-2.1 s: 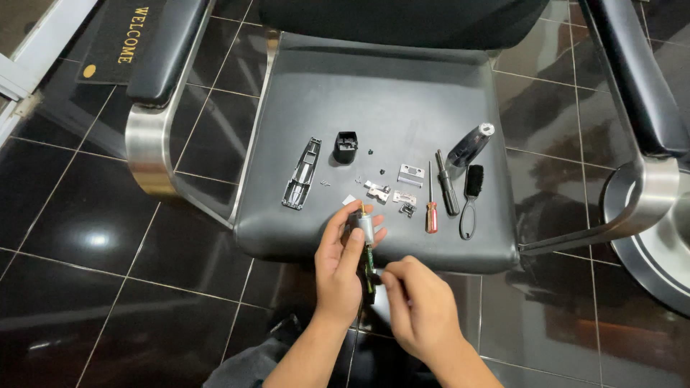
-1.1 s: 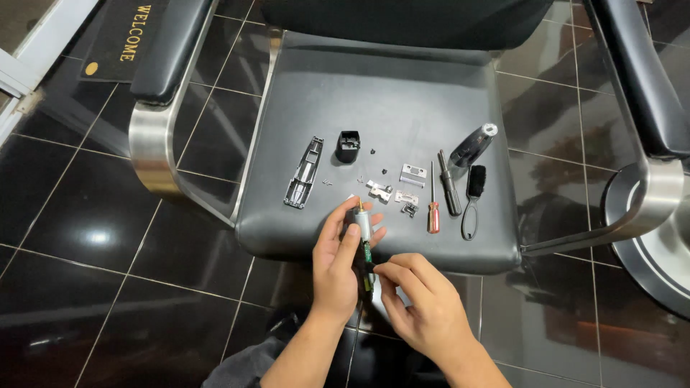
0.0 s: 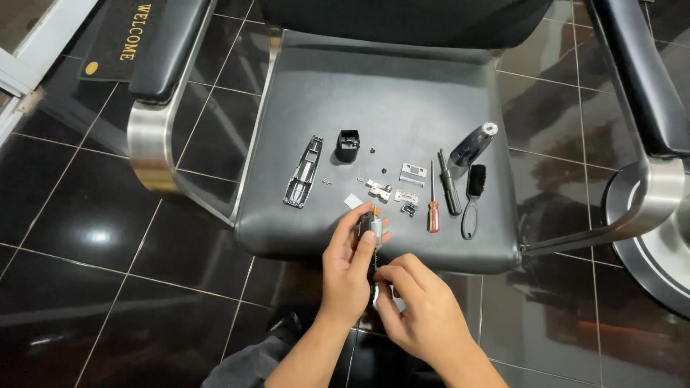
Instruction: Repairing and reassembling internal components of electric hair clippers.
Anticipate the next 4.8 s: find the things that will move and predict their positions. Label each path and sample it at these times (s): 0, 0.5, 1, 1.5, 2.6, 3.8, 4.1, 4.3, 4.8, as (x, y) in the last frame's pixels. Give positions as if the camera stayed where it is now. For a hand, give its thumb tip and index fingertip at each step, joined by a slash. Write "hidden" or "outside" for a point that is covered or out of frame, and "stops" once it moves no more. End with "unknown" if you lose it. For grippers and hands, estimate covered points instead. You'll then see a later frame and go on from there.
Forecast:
small thin black cleaning brush: hidden hidden (392, 288) hidden (393, 283) (411, 290) (416, 291) (405, 288) hidden
left hand: (370, 233)/(372, 206) (369, 231)/(368, 203) (355, 226)/(359, 200) (368, 232)/(363, 203) (368, 233)/(365, 202) (382, 240)/(378, 207) (356, 225)/(358, 195) (350, 223)/(353, 194) (359, 228)/(359, 197)
right hand: (381, 289)/(380, 277) (387, 289)/(388, 280) (387, 291)/(387, 282) (380, 280)/(379, 266) (381, 281)/(383, 272) (389, 282)/(392, 272) (418, 291)/(418, 288) (406, 288)/(408, 282) (380, 290)/(381, 279)

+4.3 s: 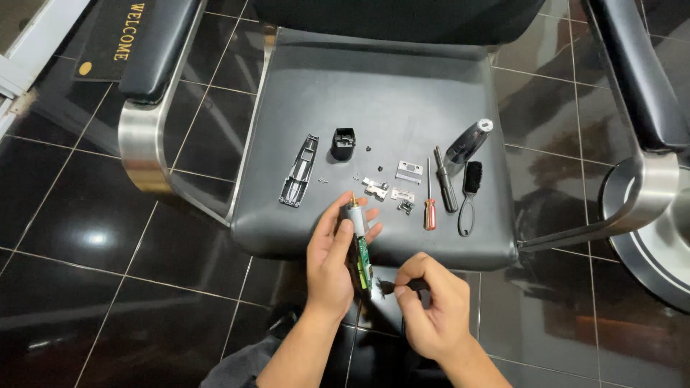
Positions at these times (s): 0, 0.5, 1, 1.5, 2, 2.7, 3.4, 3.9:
left hand: (348, 222)/(351, 193) (357, 226)/(356, 196) (357, 226)/(353, 197) (360, 227)/(355, 199) (348, 221)/(357, 196) (371, 232)/(369, 202) (375, 233)/(370, 202) (370, 231)/(365, 203)
right hand: (404, 286)/(406, 281) (377, 289)/(379, 277) (376, 296)/(371, 280) (380, 290)/(375, 278) (414, 284)/(414, 281) (382, 281)/(383, 273) stops

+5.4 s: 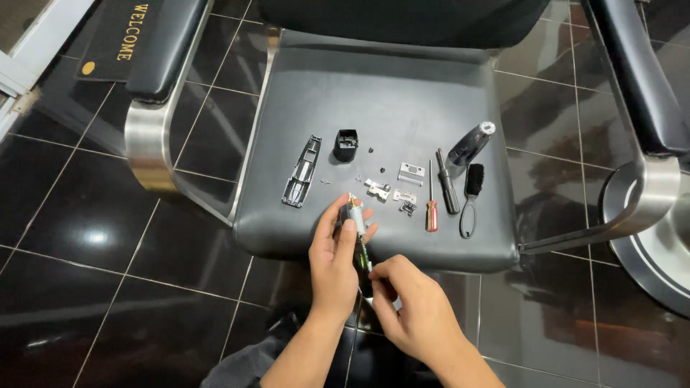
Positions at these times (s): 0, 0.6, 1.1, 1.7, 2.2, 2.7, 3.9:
open clipper body with motor and green circuit board: (360, 248) (362, 248) (364, 250) (365, 250) (368, 254) (370, 255) (379, 262)
small thin black cleaning brush: hidden (398, 287) hidden hidden hidden hidden (404, 253)
left hand: (349, 221)/(350, 197) (349, 221)/(352, 195) (349, 223)/(355, 195) (353, 224)/(354, 196) (361, 230)/(359, 199) (366, 232)/(366, 202) (376, 238)/(381, 206)
right hand: (377, 290)/(378, 277) (393, 290)/(393, 285) (379, 291)/(379, 280) (378, 290)/(377, 277) (387, 282)/(389, 274) (381, 289)/(383, 275) (407, 256)/(412, 249)

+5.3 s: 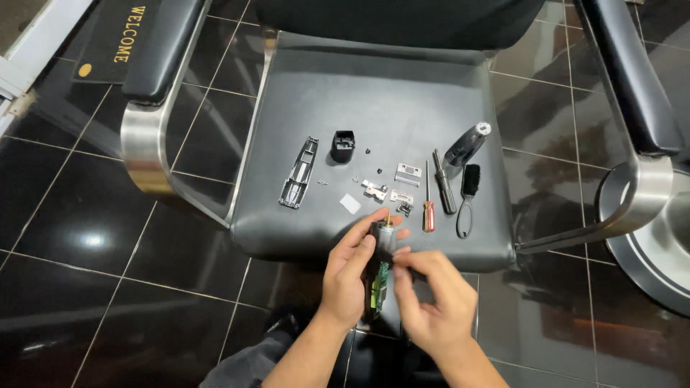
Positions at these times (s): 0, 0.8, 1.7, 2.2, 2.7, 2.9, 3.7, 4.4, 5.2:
open clipper body with motor and green circuit board: (381, 267) (380, 269) (371, 265) (372, 269) (373, 276) (374, 279) (374, 281) (372, 276) (367, 271)
small thin black cleaning brush: (398, 262) (401, 273) (426, 256) (413, 258) (417, 261) (426, 261) (420, 256) (418, 251) (407, 269)
left hand: (371, 235)/(387, 211) (366, 235)/(386, 211) (355, 232)/(379, 213) (355, 235)/(382, 213) (361, 239)/(392, 219) (361, 242)/(394, 219) (365, 241)/(399, 223) (365, 237)/(398, 221) (358, 230)/(390, 217)
right hand: (401, 266)/(404, 259) (397, 275)/(399, 269) (432, 258)/(425, 249) (415, 263)/(412, 253) (414, 263)/(413, 255) (427, 264)/(426, 257) (421, 262)/(420, 253) (422, 260)/(423, 246) (409, 268)/(403, 261)

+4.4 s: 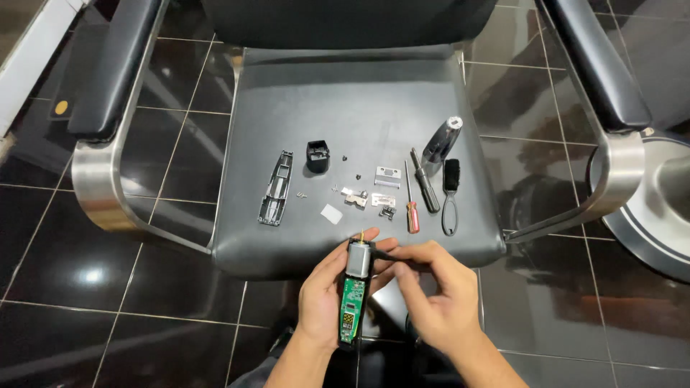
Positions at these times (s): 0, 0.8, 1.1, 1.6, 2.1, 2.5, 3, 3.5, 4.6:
open clipper body with motor and green circuit board: (354, 289) (349, 284) (341, 280) (337, 278) (337, 287) (341, 291) (356, 289) (357, 290) (367, 284)
small thin black cleaning brush: (395, 259) (386, 278) (409, 254) (402, 256) (387, 288) (382, 280) (383, 272) (394, 274) (379, 265)
left hand: (342, 251)/(374, 230) (335, 243)/(367, 226) (327, 237)/(356, 222) (325, 236)/(342, 232) (325, 239)/(354, 248) (333, 242)/(375, 241) (345, 251)/(362, 249) (352, 257)/(364, 250) (370, 266)/(372, 255)
right hand: (400, 267)/(399, 253) (388, 276)/(382, 270) (417, 255)/(411, 251) (403, 260)/(394, 251) (380, 294)/(367, 296) (398, 280)/(382, 280) (396, 275)/(384, 267) (410, 288)/(399, 277) (403, 281)/(389, 266)

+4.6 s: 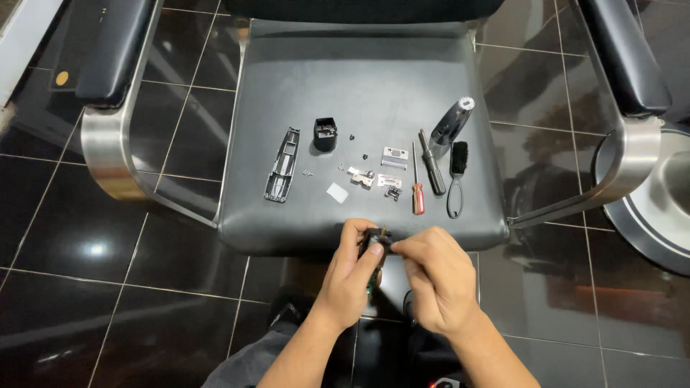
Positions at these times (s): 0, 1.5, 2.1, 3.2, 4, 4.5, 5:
open clipper body with motor and green circuit board: (374, 264) (333, 210) (351, 207) (337, 186) stops
small thin black cleaning brush: (388, 245) (386, 204) (395, 199) (383, 188) (383, 194) (384, 203) (407, 218)
long black clipper housing cover: (282, 165) (282, 165) (282, 165) (282, 165) (279, 175) (276, 186) (307, 248)
left hand: (378, 246)/(379, 236) (317, 215)/(316, 187) (343, 223)/(335, 196) (328, 220)/(321, 191) (295, 201)/(265, 184) (287, 202)/(260, 183) (256, 208)/(299, 198)
right hand: (412, 261)/(400, 246) (330, 238)/(343, 210) (347, 230)/(363, 205) (336, 215)/(353, 185) (352, 212)/(347, 193) (379, 226)/(401, 188) (414, 236)/(405, 217)

